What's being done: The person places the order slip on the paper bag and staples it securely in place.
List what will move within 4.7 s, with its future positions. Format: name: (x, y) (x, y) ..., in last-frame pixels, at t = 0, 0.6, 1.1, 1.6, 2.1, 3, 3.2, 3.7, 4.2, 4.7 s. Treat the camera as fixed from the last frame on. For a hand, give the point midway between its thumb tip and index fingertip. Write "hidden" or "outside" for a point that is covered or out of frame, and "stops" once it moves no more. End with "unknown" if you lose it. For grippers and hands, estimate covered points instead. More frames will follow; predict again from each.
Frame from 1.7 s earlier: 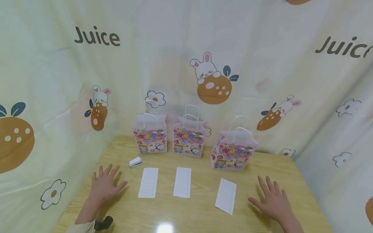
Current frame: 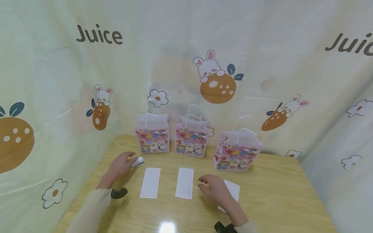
white paper order slip: (150, 183) (150, 183) (150, 183) (150, 182) (156, 170) (154, 138) (153, 137) (156, 140) stops
pink cartoon paper bag: (153, 135) (153, 135) (153, 135) (153, 135) (153, 135) (153, 135) (155, 134) (159, 138) stops
left hand: (144, 154) (148, 157) (149, 159) (146, 158) (142, 145) (150, 128) (151, 129) (152, 132) (154, 134) (158, 133)
right hand: (204, 180) (177, 170) (164, 165) (165, 167) (169, 156) (166, 129) (165, 129) (170, 126) (171, 132) (170, 132)

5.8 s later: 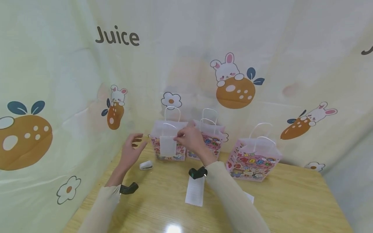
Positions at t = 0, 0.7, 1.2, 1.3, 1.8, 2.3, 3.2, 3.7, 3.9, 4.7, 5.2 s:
small white stapler: (146, 165) (146, 165) (143, 160) (142, 158) (140, 159) (136, 155) (144, 140) (142, 142) (142, 143) (139, 141) (153, 139)
pink cartoon paper bag: (170, 141) (169, 141) (169, 142) (169, 141) (167, 140) (166, 143) (166, 151) stops
left hand: (154, 138) (157, 163) (153, 159) (152, 157) (152, 157) (151, 154) (159, 141) (159, 144) (159, 143) (155, 141) (164, 137)

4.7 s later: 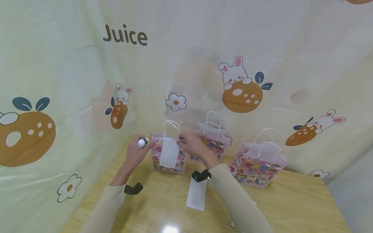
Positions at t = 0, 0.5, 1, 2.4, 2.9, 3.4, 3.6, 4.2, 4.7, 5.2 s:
small white stapler: (143, 142) (157, 140) (164, 136) (171, 138) (172, 140) (171, 140) (166, 138) (146, 162) (151, 175) (154, 178)
white paper order slip: (169, 153) (170, 153) (170, 155) (171, 156) (172, 158) (170, 158) (170, 156) (171, 147) (170, 143) (170, 143)
pink cartoon paper bag: (169, 153) (170, 154) (169, 155) (170, 155) (170, 157) (169, 158) (169, 157) (170, 148) (169, 146) (169, 144)
left hand: (159, 141) (168, 139) (176, 136) (181, 141) (182, 143) (181, 143) (177, 139) (157, 161) (160, 171) (163, 174)
right hand: (184, 141) (184, 142) (184, 141) (181, 143) (181, 147) (179, 147) (179, 146) (178, 135) (179, 132) (184, 129)

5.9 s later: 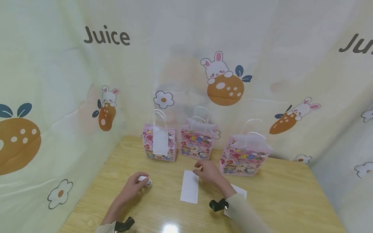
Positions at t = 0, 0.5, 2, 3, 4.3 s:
white paper order slip: (190, 186) (190, 186) (193, 185) (196, 145) (197, 148)
pink cartoon paper bag: (198, 139) (198, 139) (198, 139) (198, 139) (200, 148)
left hand: (156, 176) (156, 181) (175, 177) (191, 139) (193, 136)
right hand: (200, 167) (203, 171) (204, 170) (208, 141) (209, 138)

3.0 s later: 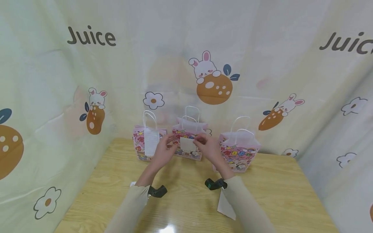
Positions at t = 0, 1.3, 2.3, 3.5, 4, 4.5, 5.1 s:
white paper order slip: (188, 144) (189, 147) (192, 159) (190, 164) stops
pink cartoon paper bag: (189, 137) (191, 148) (191, 161) (189, 165) stops
left hand: (183, 139) (184, 135) (185, 145) (193, 149) (191, 146) (162, 151) (143, 166)
right hand: (200, 140) (201, 137) (205, 145) (203, 150) stops

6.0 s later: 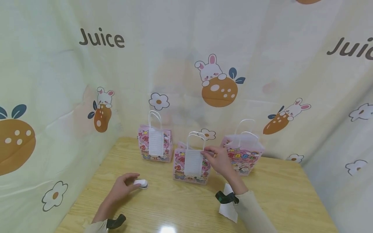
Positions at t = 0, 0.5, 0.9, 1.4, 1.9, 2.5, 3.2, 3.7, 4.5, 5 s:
small white stapler: (140, 184) (141, 184) (142, 178) (146, 166) (152, 162) (163, 157) (183, 149) (196, 149) stops
left hand: (148, 178) (152, 182) (152, 177) (157, 164) (163, 160) (174, 156) (193, 149) (204, 148) (202, 153) (203, 152)
right hand: (207, 151) (207, 151) (207, 151) (207, 152) (207, 151) (208, 151) (207, 152) (208, 152) (206, 152) (199, 152)

